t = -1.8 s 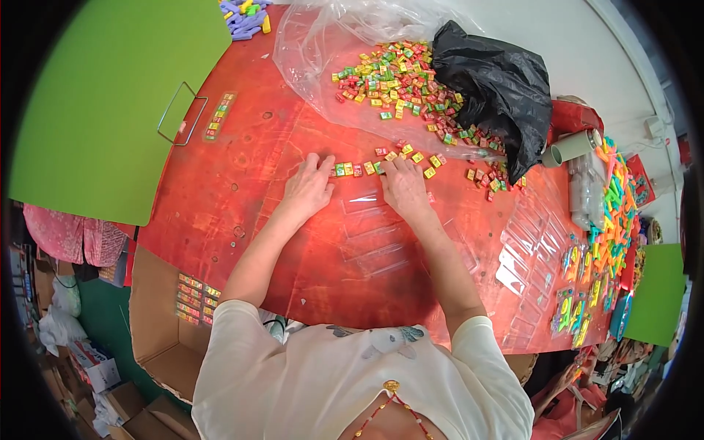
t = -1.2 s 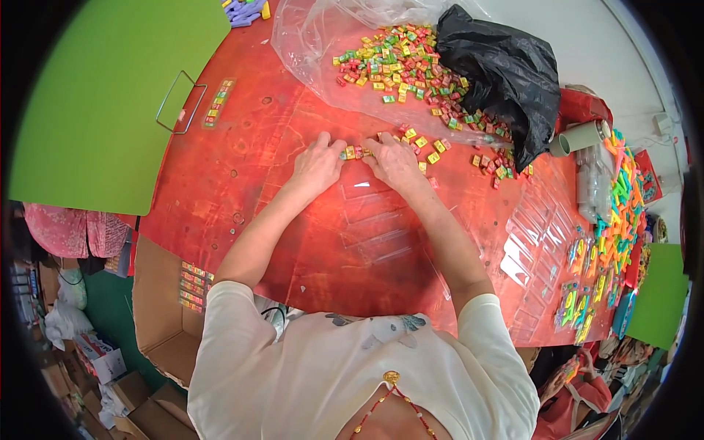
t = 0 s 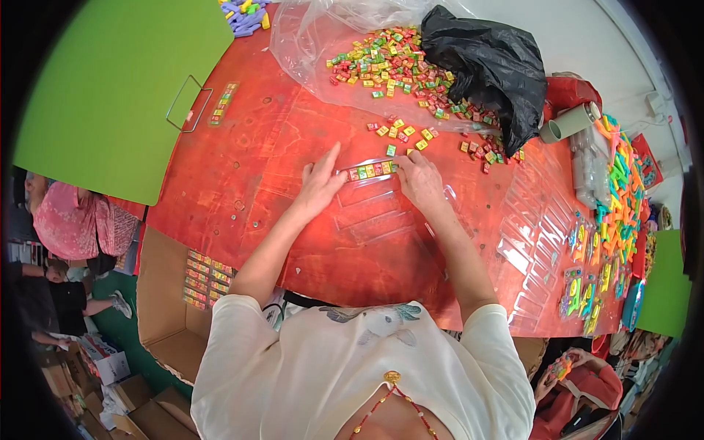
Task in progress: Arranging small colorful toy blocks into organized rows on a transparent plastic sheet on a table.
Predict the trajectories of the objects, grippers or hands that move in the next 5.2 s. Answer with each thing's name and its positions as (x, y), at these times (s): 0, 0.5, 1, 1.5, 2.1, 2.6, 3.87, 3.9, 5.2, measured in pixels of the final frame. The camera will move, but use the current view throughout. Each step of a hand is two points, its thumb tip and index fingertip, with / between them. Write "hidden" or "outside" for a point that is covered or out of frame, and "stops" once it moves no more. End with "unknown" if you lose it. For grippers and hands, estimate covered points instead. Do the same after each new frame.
row of colorful toy blocks: (371, 170) (357, 163) (257, 101) (247, 101) stops
clear plastic tray: (371, 172) (359, 162) (258, 101) (247, 101) stops
row of colorful toy blocks: hidden hidden hidden hidden (369, 148) (387, 156) (378, 159) (378, 159) (397, 166)
left hand: (346, 177)/(335, 143) (349, 174)/(355, 153) (260, 117)/(256, 106) (365, 138)/(377, 116) (344, 165)/(354, 136) (350, 159)/(345, 150) (364, 173)/(366, 155) (366, 173)/(367, 155) (389, 174)/(396, 154)
right hand: (400, 168)/(400, 164) (378, 172)/(376, 159) (385, 182)/(382, 166) (420, 152)/(423, 139) (385, 160)/(388, 147) (400, 172)/(403, 162) (392, 163)/(396, 151) (389, 161)/(393, 148) (409, 171)/(413, 161)

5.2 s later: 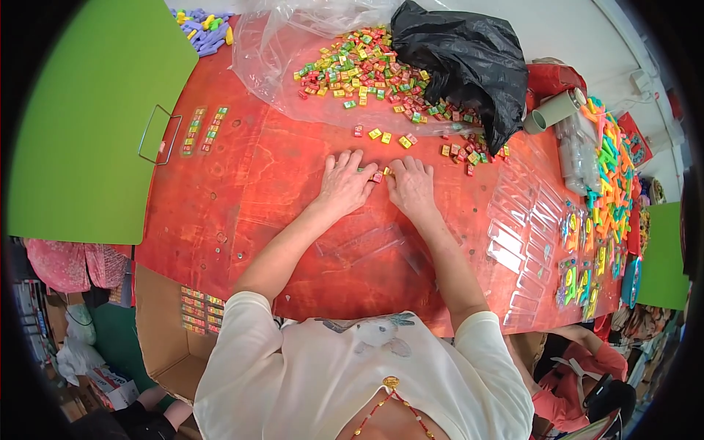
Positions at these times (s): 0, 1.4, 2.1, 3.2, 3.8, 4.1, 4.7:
row of colorful toy blocks: (376, 175) (380, 174) (379, 175) (363, 178) (369, 174) (383, 174) (362, 172)
left hand: (369, 184)/(373, 163) (370, 185)/(370, 166) (373, 183)/(377, 158) (339, 186)/(341, 159) (360, 186)/(357, 156) (378, 187)/(381, 167) (336, 181)/(339, 146)
right hand: (389, 179)/(392, 168) (385, 184)/(395, 174) (399, 165)/(398, 151) (363, 125)/(360, 115) (391, 171)/(396, 167) (402, 175)/(409, 172) (390, 176)/(392, 162)

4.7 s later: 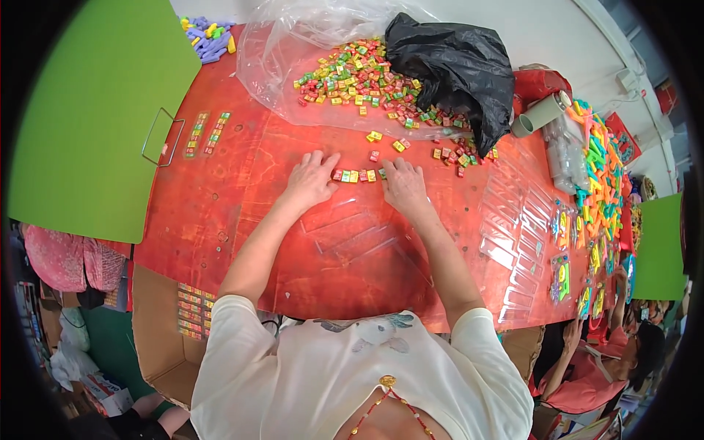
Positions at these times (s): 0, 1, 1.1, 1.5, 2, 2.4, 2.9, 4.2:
row of colorful toy blocks: (359, 176) (355, 177) (354, 177) (338, 205) (330, 215) (326, 220) (327, 221) (258, 139)
clear plastic tray: (332, 216) (332, 216) (332, 216) (332, 216) (329, 223) (324, 226) (325, 229) (255, 140)
left hand: (334, 184)/(338, 152) (338, 188)/(340, 170) (338, 189)/(338, 174) (324, 216)/(325, 200) (309, 222)/(308, 202) (307, 233)/(308, 214) (319, 236)/(314, 212) (260, 151)/(254, 137)
right hand: (385, 179)/(387, 167) (369, 182)/(368, 169) (367, 180)/(367, 171) (359, 206)/(353, 193) (358, 211)/(347, 195) (360, 214)/(346, 206) (363, 214)/(350, 203) (370, 195)/(368, 178)

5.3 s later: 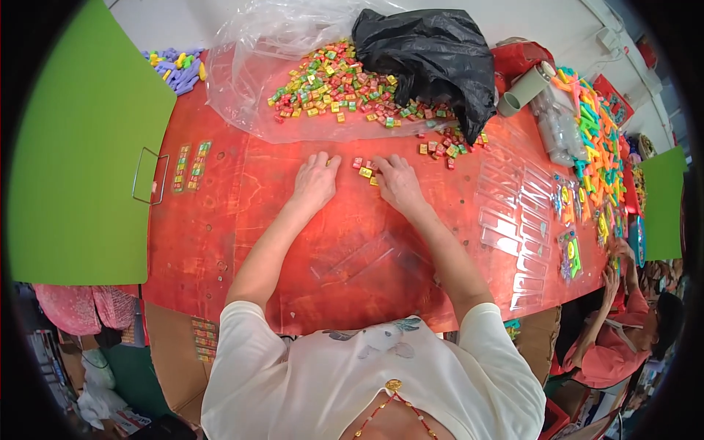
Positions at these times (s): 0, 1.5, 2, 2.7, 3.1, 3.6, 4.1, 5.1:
bunch of loose toy blocks: (357, 93) (357, 93) (357, 93) (384, 108) (344, 121) (337, 162) (325, 169) (342, 160)
left hand: (330, 176)/(337, 159) (351, 210)/(344, 195) (350, 187)/(345, 168) (389, 100)/(387, 84) (335, 105)/(334, 90) (325, 180)/(326, 159) (285, 204)/(283, 182) (294, 238)/(292, 220)
right hand: (379, 175)/(375, 160) (388, 170)/(389, 151) (385, 145)/(386, 130) (398, 104)/(400, 97) (348, 104)/(357, 83) (357, 156)/(345, 140) (346, 190)/(337, 178) (325, 232)/(318, 214)

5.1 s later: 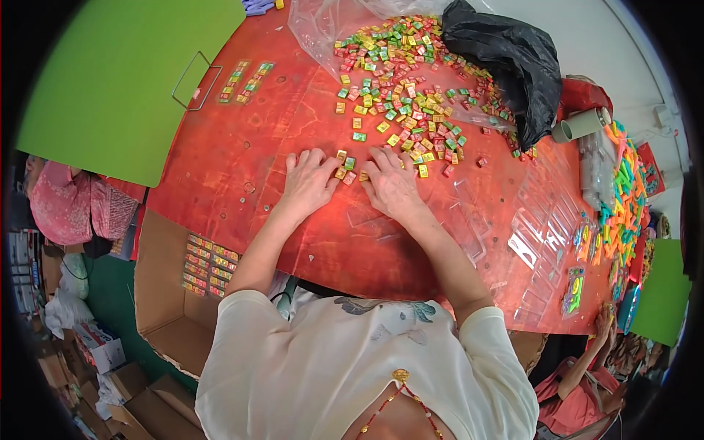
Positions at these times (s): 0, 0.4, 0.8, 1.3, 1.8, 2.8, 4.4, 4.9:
row of colorful toy blocks: (347, 168) (346, 168) (343, 172) (343, 177) (324, 178) (351, 175) (344, 167) (344, 167)
left hand: (334, 182)/(337, 163) (335, 166)/(341, 147) (326, 179)/(333, 163) (320, 189)/(322, 172) (306, 191)/(306, 173) (349, 182)/(350, 167) (334, 181)/(333, 145) (327, 181)/(330, 154)
right hand: (368, 185)/(366, 165) (359, 171)/(359, 154) (357, 167)/(359, 153) (373, 174)/(380, 167) (340, 183)/(343, 165) (388, 183)/(391, 172) (381, 170)/(388, 162) (361, 175)/(359, 156)

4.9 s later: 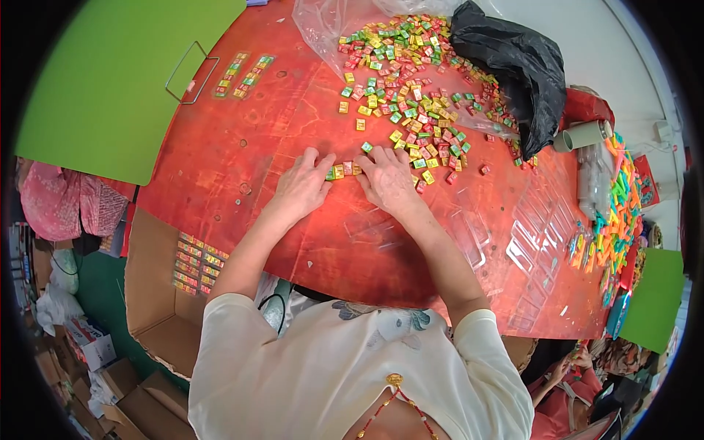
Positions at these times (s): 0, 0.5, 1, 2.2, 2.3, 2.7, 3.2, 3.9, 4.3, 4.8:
left hand: (326, 184)/(331, 155) (329, 182)/(332, 155) (329, 186)/(332, 158) (301, 163)/(299, 133) (306, 172)/(303, 142) (305, 173)/(303, 151) (305, 178)/(307, 158) (303, 181)/(306, 161) (322, 184)/(325, 155) (328, 181)/(333, 160)
right hand: (362, 178)/(361, 158) (365, 174)/(363, 155) (372, 159)/(378, 151) (452, 152)/(452, 99) (637, 381)/(682, 198) (636, 361)/(604, 393) (594, 422)/(578, 430) (587, 421)/(621, 383) (404, 156)/(407, 117) (357, 177)/(351, 161)

